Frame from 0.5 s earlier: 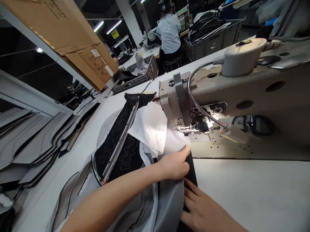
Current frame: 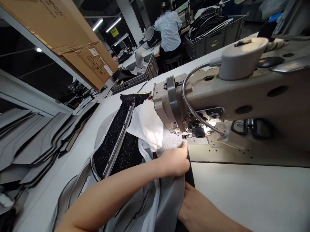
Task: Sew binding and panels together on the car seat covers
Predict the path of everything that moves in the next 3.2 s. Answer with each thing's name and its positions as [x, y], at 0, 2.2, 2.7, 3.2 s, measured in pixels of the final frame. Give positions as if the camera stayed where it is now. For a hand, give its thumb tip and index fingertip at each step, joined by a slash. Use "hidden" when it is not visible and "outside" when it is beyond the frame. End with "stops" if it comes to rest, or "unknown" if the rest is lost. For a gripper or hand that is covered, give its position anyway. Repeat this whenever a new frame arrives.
grey and black car seat cover: [136, 158] hidden hidden [114, 182]

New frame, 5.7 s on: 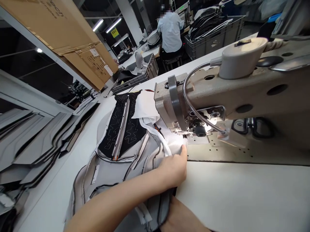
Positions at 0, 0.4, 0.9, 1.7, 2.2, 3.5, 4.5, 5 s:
grey and black car seat cover: [133, 158] [134, 157] [136, 154] [137, 151] [140, 145] [140, 152] stops
left hand: [179, 169]/[183, 145] [176, 179]/[183, 150] [177, 171]/[184, 144] [176, 158]/[183, 141] [175, 151]/[184, 151] [157, 154]/[171, 147] [184, 149]/[187, 140] [184, 151]/[187, 146]
right hand: [154, 217]/[152, 215] [182, 209]/[174, 200] [194, 182]/[183, 177] [202, 184]/[179, 171] [190, 195]/[180, 176] [190, 205]/[172, 202] [185, 180]/[171, 173] [186, 192]/[176, 185]

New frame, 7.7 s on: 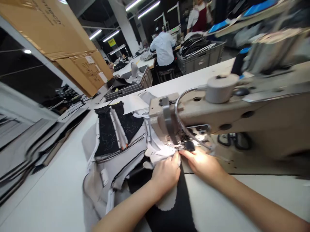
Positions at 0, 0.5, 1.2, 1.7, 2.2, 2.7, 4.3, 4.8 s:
grey and black car seat cover: [128, 161] [133, 135] [129, 164] [128, 162] [131, 157] [133, 153] [130, 142] [113, 147]
right hand: [188, 158]/[180, 153] [182, 157]/[177, 152] [185, 160]/[177, 152] [195, 198]/[182, 188] outside/[169, 230] outside [182, 160]/[173, 160] unknown

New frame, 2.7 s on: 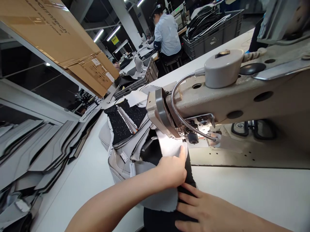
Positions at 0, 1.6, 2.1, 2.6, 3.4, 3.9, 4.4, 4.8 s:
grey and black car seat cover: [140, 145] [138, 135] [122, 140] [132, 137] [136, 133] [135, 135] stops
right hand: outside/[176, 221] [190, 151]/[181, 151] unknown

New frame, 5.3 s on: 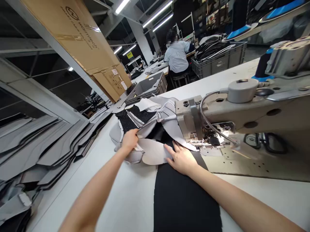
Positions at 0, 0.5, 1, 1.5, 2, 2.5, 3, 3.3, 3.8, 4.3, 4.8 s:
grey and black car seat cover: [150, 132] [139, 179] [142, 168] [144, 160] [145, 159] [145, 161] [147, 160] [144, 162] [144, 173] stops
left hand: [134, 136]/[139, 132] outside/[140, 211] [182, 151]/[185, 147] [192, 152]/[196, 151] [188, 153]/[194, 148] unknown
right hand: [167, 157]/[166, 144] [163, 200]/[157, 188] [214, 190]/[191, 183] [220, 195]/[193, 180] [214, 211]/[188, 195] [188, 192]/[176, 183] [192, 192]/[179, 182] [191, 193]/[177, 181] [202, 201]/[181, 194] [172, 163]/[176, 168] [210, 213]/[204, 208]

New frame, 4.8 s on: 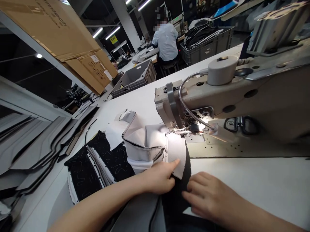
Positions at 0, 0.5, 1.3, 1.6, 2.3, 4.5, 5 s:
grey and black car seat cover: [128, 169] [132, 168] [132, 159] [133, 158] [135, 156] [139, 154] [136, 155]
left hand: [172, 181]/[181, 162] [174, 172]/[182, 160] [182, 148]/[182, 146] [182, 155]/[182, 141] [184, 152]/[182, 140] [178, 152]/[183, 143] [178, 150]/[183, 143]
right hand: [189, 198]/[185, 194] [178, 196]/[173, 189] [181, 181]/[180, 173] [182, 179]/[177, 170] [177, 187]/[173, 172] unknown

